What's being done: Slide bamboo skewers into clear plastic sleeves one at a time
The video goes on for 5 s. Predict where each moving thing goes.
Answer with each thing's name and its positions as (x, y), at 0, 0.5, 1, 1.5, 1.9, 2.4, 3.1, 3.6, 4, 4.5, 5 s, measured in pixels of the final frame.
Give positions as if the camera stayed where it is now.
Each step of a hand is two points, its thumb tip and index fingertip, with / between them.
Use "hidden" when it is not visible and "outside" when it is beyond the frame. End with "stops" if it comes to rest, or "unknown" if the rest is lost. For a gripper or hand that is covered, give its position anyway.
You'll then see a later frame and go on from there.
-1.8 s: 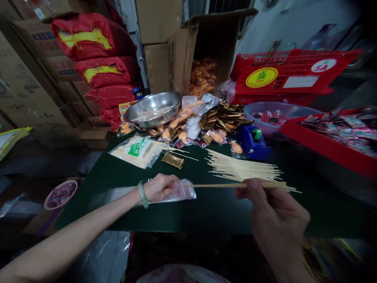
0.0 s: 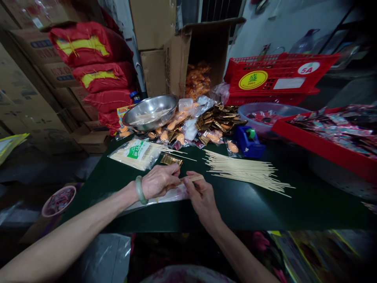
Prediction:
small bunch of bamboo skewers: (184, 180) (189, 180) (240, 160) (191, 191) (189, 218) (181, 231) (226, 232) (229, 232) (248, 242) (212, 213) (200, 187)
clear plastic sleeve: (168, 189) (176, 186) (228, 164) (197, 189) (200, 216) (205, 224) (238, 233) (240, 233) (258, 240) (222, 217) (203, 202)
left hand: (172, 183)/(170, 190) (179, 194)/(180, 178) (171, 202)/(169, 186) (224, 159)/(220, 155) (223, 160)/(222, 159) (238, 184)/(241, 196) (255, 168)/(243, 173) (230, 179)/(225, 178) (231, 179)/(233, 182) (230, 189)/(216, 187) (204, 170)/(207, 182)
right hand: (186, 179)/(183, 183) (186, 179)/(184, 181) (238, 156)/(242, 163) (218, 155)/(211, 156) (235, 152)/(225, 150) (278, 167)/(270, 176) (264, 208)/(257, 188) (242, 184)/(234, 175) (242, 179)/(243, 184) (233, 172)/(230, 177) (226, 175)/(226, 180)

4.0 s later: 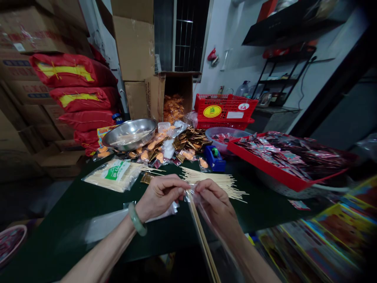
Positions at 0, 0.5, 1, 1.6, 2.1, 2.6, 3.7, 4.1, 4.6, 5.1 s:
small bunch of bamboo skewers: (203, 237) (181, 222) (172, 200) (176, 189) (177, 187) (169, 183) hidden hidden hidden hidden
clear plastic sleeve: (209, 234) (189, 223) (174, 213) (177, 197) (179, 196) (173, 189) hidden hidden hidden hidden
small bunch of bamboo skewers: hidden hidden hidden hidden hidden hidden hidden (213, 170) (199, 184) (212, 187)
left hand: (190, 188)/(194, 191) (193, 198)/(185, 198) (174, 184)/(177, 195) (173, 180)/(173, 202) (179, 185)/(172, 203) (169, 185)/(169, 195) (137, 123)/(140, 119) (166, 161)/(168, 161) (196, 201)/(195, 209) (184, 196)/(187, 196)
right hand: (199, 188)/(200, 192) (196, 184)/(194, 189) (191, 187)/(191, 191) (191, 188)/(186, 196) (190, 189)/(185, 196) (193, 177)/(185, 174) (211, 178)/(211, 181) (208, 165)/(211, 172) (194, 183)/(197, 189) (219, 180)/(218, 184)

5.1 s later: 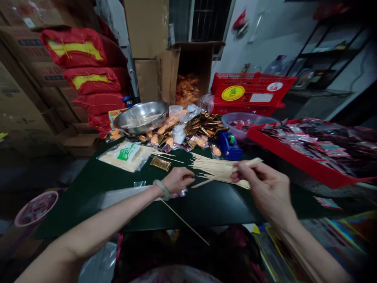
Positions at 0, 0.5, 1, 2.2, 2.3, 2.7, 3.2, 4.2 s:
small bunch of bamboo skewers: (227, 173) (225, 199) (211, 204) (219, 186) (220, 186) (221, 185) (210, 173) (238, 149)
clear plastic sleeve: hidden hidden hidden hidden hidden (161, 191) (160, 189) (219, 156)
single bamboo skewer: (184, 222) (194, 216) (200, 159) stops
banded stack of clear plastic sleeves: (138, 197) (138, 197) (138, 197) (150, 194) (151, 194) (149, 196) (149, 195) (143, 194)
left hand: (193, 180)/(196, 181) (172, 210)/(175, 217) (165, 149)/(165, 154) (176, 190)/(184, 182) (179, 184)/(184, 183) (173, 183)/(176, 187) (170, 179)/(171, 184) (163, 195)/(164, 179)
right hand: (236, 166)/(233, 170) (236, 188)/(234, 194) (217, 200)/(216, 205) (228, 189)/(225, 188) (229, 189)/(226, 188) (232, 186)/(229, 186) (232, 168)/(230, 171) (245, 143)/(243, 147)

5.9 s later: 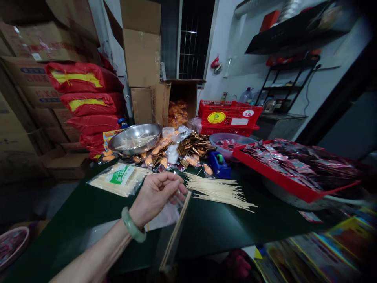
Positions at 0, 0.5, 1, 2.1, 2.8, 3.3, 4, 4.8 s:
small bunch of bamboo skewers: (177, 228) (192, 240) (184, 252) (179, 239) (146, 177) (143, 142) hidden hidden
clear plastic sleeve: (172, 226) (187, 239) (179, 250) (174, 239) (143, 172) (143, 144) hidden hidden
small bunch of bamboo skewers: hidden hidden hidden hidden hidden hidden (212, 191) (211, 202)
left hand: (182, 182)/(183, 185) (200, 195)/(199, 202) (189, 206)/(187, 202) (188, 208)/(183, 197) (157, 150)/(154, 157) (156, 147)/(157, 143) (206, 211)/(202, 216) (199, 223)/(196, 223)

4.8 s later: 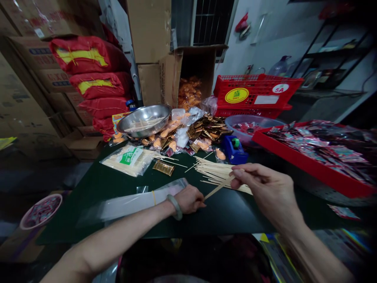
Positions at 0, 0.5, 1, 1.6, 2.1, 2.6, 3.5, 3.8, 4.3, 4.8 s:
small bunch of bamboo skewers: (221, 186) (211, 179) (214, 171) (212, 172) (213, 173) (212, 172) (215, 180) (213, 182) (210, 181) (218, 181)
left hand: (206, 204)/(203, 204) (169, 198)/(171, 201) unknown
right hand: (233, 171)/(233, 169) (234, 171)/(236, 171) (230, 165)/(228, 165) (229, 165)/(228, 165) (230, 163)/(231, 163) (235, 162)/(236, 162) (236, 167)/(237, 168) (230, 173)/(232, 174) (230, 173)/(232, 174) (243, 175)/(244, 175)

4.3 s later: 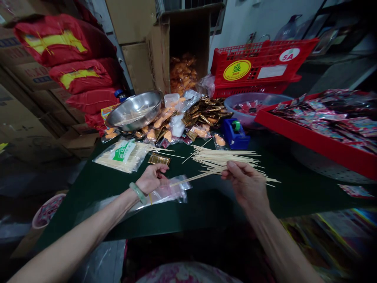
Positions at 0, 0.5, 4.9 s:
small bunch of bamboo skewers: (206, 174) (215, 173) (215, 183)
left hand: (171, 183)/(169, 171) (168, 188)/(172, 184) unknown
right hand: (228, 164)/(231, 164) (243, 164)/(245, 164) (239, 176)/(244, 174)

